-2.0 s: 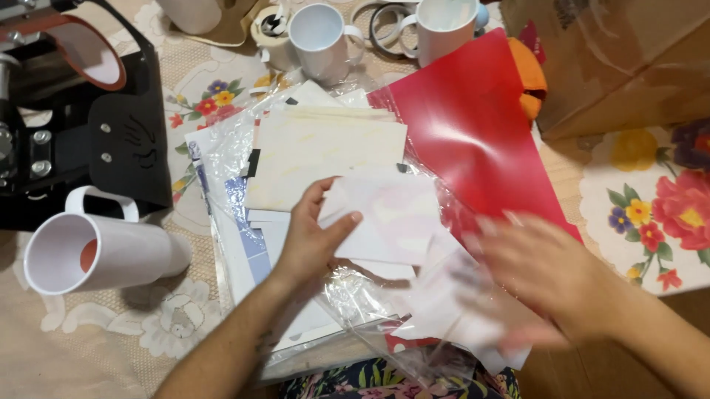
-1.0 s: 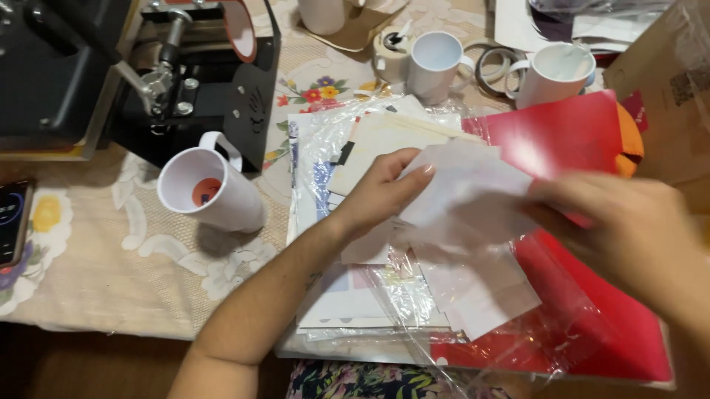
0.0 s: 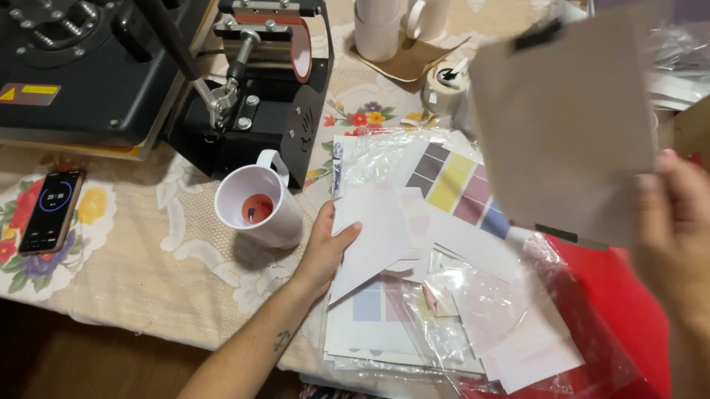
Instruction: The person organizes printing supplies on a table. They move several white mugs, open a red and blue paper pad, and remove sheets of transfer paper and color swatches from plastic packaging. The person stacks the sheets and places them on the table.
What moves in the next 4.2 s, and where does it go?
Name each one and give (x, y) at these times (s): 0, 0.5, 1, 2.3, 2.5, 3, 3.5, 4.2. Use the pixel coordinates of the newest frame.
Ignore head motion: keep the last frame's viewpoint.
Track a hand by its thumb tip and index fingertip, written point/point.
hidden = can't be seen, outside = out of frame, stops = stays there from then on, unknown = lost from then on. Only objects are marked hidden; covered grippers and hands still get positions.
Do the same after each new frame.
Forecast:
bunch of small white paper scraps: (375, 235) (390, 241) (410, 248) hidden hidden (415, 240) (402, 242) (443, 202)
cream paper stack with black tape: (568, 131) (478, 185) (526, 206) (487, 164) (425, 200) (542, 142) (480, 210) (546, 207)
left hand: (359, 225)/(352, 202) (412, 188)/(423, 175) (530, 256)/(535, 208) (417, 195)/(420, 169) (361, 205)/(350, 184) (402, 294)/(401, 217) (380, 273)/(395, 234) (414, 219)/(406, 206)
right hand: (636, 184)/(632, 162) (526, 215)/(525, 197) (553, 251)/(510, 209) (516, 242)/(518, 194) (502, 234)/(499, 210) (548, 173)/(537, 150) (485, 200)/(500, 165) (579, 218)/(574, 199)

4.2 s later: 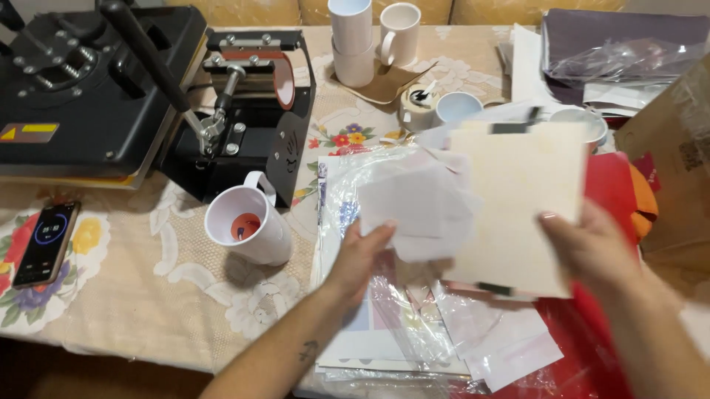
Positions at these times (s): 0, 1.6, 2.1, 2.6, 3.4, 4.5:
bunch of small white paper scraps: (419, 208) hidden hidden (616, 367) (521, 247) (386, 190)
cream paper stack with black tape: (516, 208) hidden hidden (658, 374) (540, 263) (398, 190)
white paper strip: (516, 346) hidden hidden outside hidden hidden
pale pink paper piece: (477, 316) (528, 328) (515, 284) (498, 271) hidden hidden
clear plastic bag with white sheets: (433, 288) (433, 288) (433, 288) (433, 288) (433, 288) (440, 216)
left hand: (393, 225)/(387, 215) (531, 318)/(522, 317) (532, 287)/(529, 281) (475, 286)/(496, 274) (507, 277)/(512, 279) (483, 273)/(523, 237)

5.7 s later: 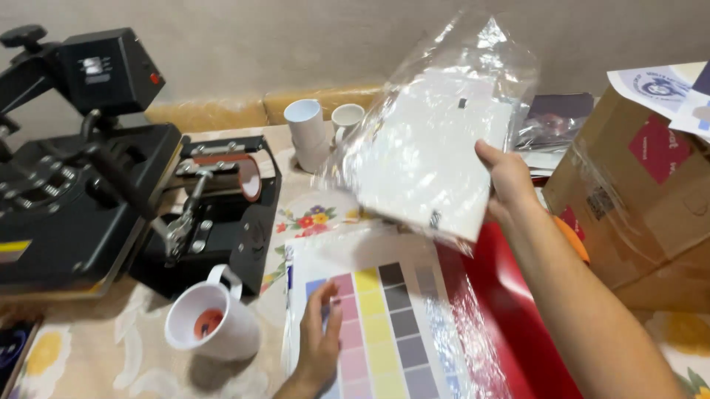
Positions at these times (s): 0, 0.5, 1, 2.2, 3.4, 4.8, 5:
clear plastic bag with white sheets: (433, 144) (530, 87) (537, 118) stops
white mug: (494, 199) (494, 199) (494, 199) (410, 143) stops
stack of color chart sheets in plastic sleeves: (375, 327) (375, 327) (375, 327) (375, 327) (362, 343) (351, 356) (357, 359)
left hand: (334, 305)/(329, 282) (327, 323)/(331, 322) (338, 316)/(333, 294) (335, 311)/(332, 291) (306, 312)/(280, 287) (309, 341)/(284, 303) (312, 339)/(288, 302)
right hand: (472, 145)/(467, 143) (553, 90)/(550, 97) (497, 105)/(524, 83) (406, 152)/(416, 134) (456, 300)/(477, 310) unknown

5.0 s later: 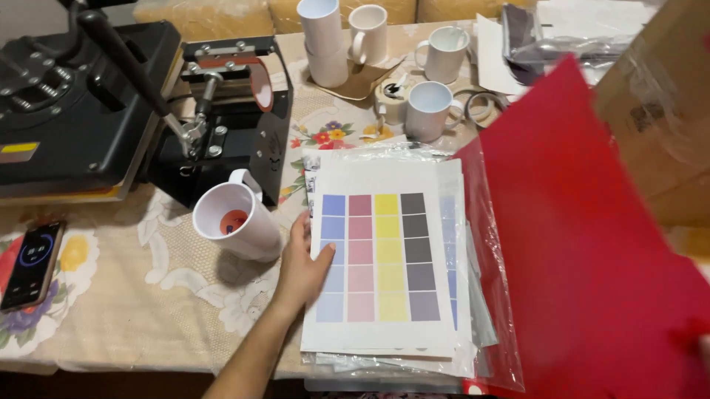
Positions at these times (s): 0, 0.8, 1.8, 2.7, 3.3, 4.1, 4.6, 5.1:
red plastic folder: hidden (566, 259) (566, 259) (566, 259) (566, 259) (548, 258) (383, 278) (390, 275)
stack of color chart sheets in plastic sleeves: (383, 257) (382, 260) (405, 270) (368, 268) (374, 267) (386, 261) hidden hidden
left hand: (334, 245)/(310, 212) (456, 274)/(483, 271) (471, 291)/(463, 274) (343, 261)/(320, 226) (445, 200)/(424, 158) (437, 242)/(432, 170) (428, 218)/(416, 157) (356, 176)/(366, 151)

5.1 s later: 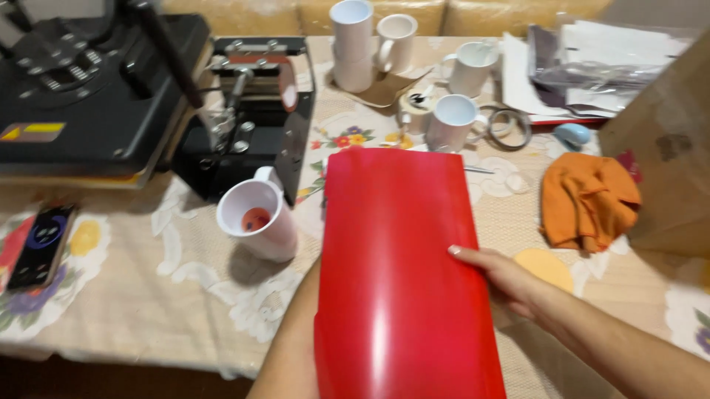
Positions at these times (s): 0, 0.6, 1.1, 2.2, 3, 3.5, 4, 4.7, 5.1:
red plastic folder: (405, 277) (489, 227) outside (580, 58) stops
transfer print with green logo and text: hidden hidden (391, 213) (391, 213) (391, 213) (403, 214) (453, 188) (451, 207) (456, 189)
stack of orange and printed paper cutouts: hidden hidden (386, 236) (386, 236) (386, 236) (402, 236) (429, 216) (441, 228) (427, 228)
left hand: (376, 176)/(386, 153) (332, 173)/(349, 152) (350, 207)/(344, 195) (390, 226)/(360, 193) (341, 205)/(326, 200) (359, 216)/(354, 214) (410, 212)/(412, 191) (430, 231)/(423, 199) (407, 225)/(377, 196)
right hand: (441, 255)/(438, 257) (542, 240)/(535, 214) (595, 14)/(605, 7) (465, 266)/(470, 222) (427, 234)/(441, 201) (416, 228)/(429, 210) (451, 232)/(457, 215) (457, 244)/(469, 221) (499, 219)/(498, 210)

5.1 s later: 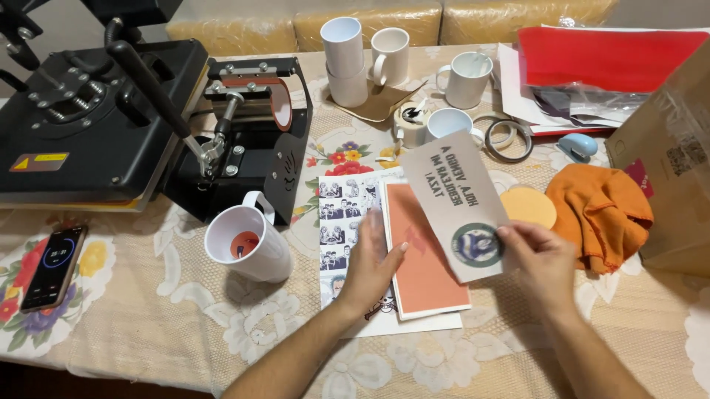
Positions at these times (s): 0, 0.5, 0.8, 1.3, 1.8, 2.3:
transfer print with green logo and text: (457, 206) (395, 228) (373, 215) (398, 208) (403, 218) (404, 223)
black-handled scissors: (447, 179) (447, 179) (443, 178) (460, 184) (509, 211) (501, 227)
left hand: (405, 246)/(374, 215) (373, 248)/(372, 222) (362, 242)/(357, 222) (380, 233)/(376, 218) (385, 242)/(383, 226) (385, 243)/(385, 230)
right hand: (503, 237)/(502, 228) (474, 164)/(461, 152) (465, 191)/(464, 182) (468, 190)/(472, 188) (559, 181)/(545, 187) (484, 240)/(487, 227)

